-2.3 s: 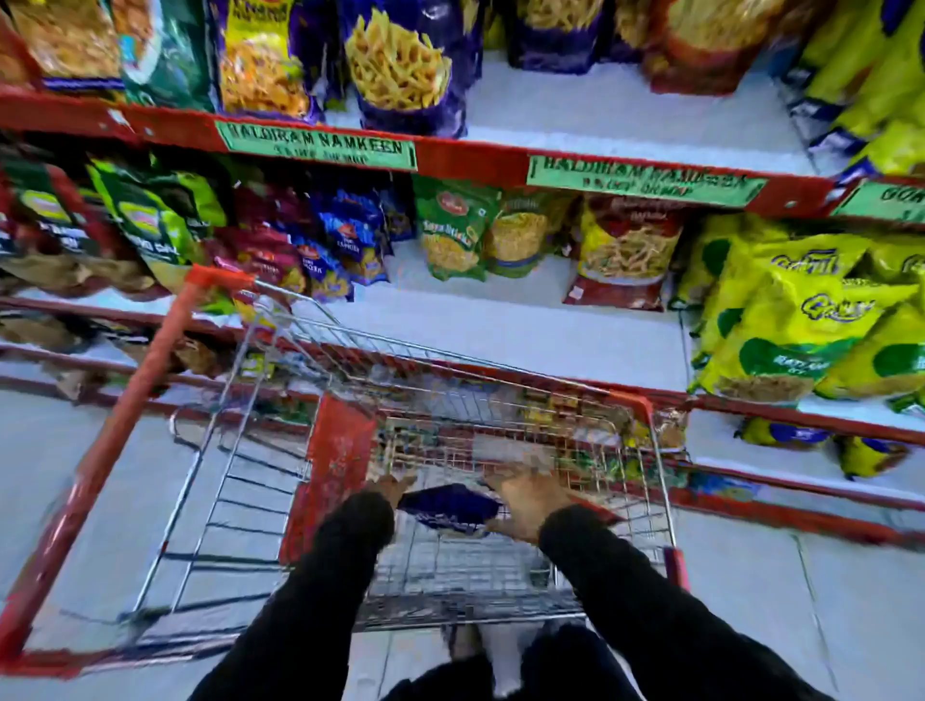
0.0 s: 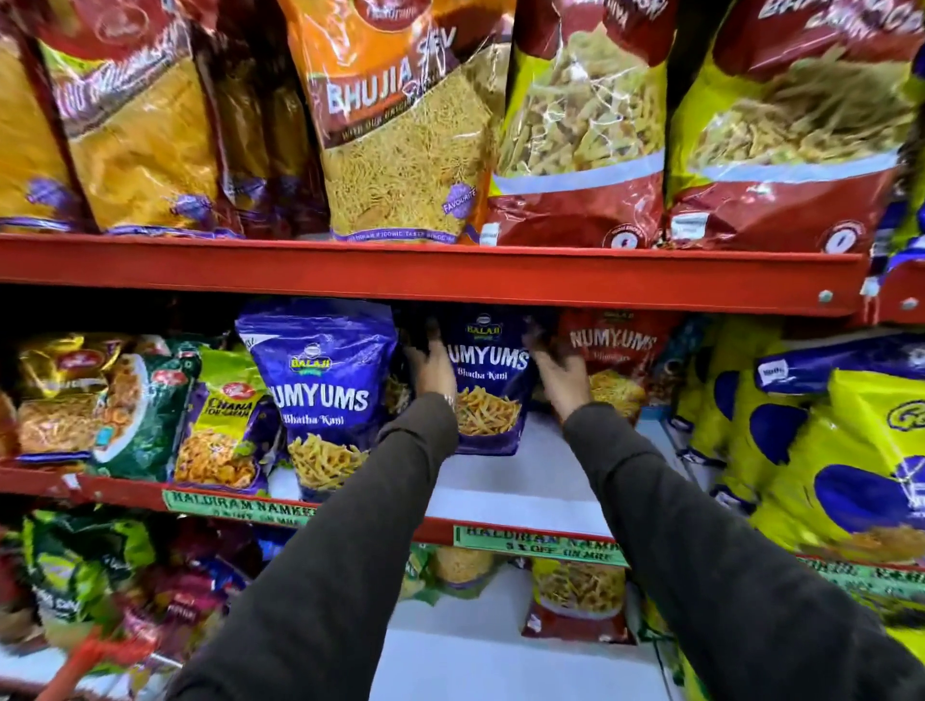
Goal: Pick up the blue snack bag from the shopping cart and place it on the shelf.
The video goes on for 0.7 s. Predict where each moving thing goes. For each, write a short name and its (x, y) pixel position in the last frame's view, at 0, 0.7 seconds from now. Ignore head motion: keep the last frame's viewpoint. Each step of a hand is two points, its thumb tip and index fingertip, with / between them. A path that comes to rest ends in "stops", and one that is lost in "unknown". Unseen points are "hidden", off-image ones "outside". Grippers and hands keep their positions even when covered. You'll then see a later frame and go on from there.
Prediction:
blue Numyums snack bag: (487, 382) (479, 399)
left hand: (433, 324)/(411, 331) (418, 414)/(426, 418)
right hand: (520, 343)/(526, 346) (506, 424)/(511, 423)

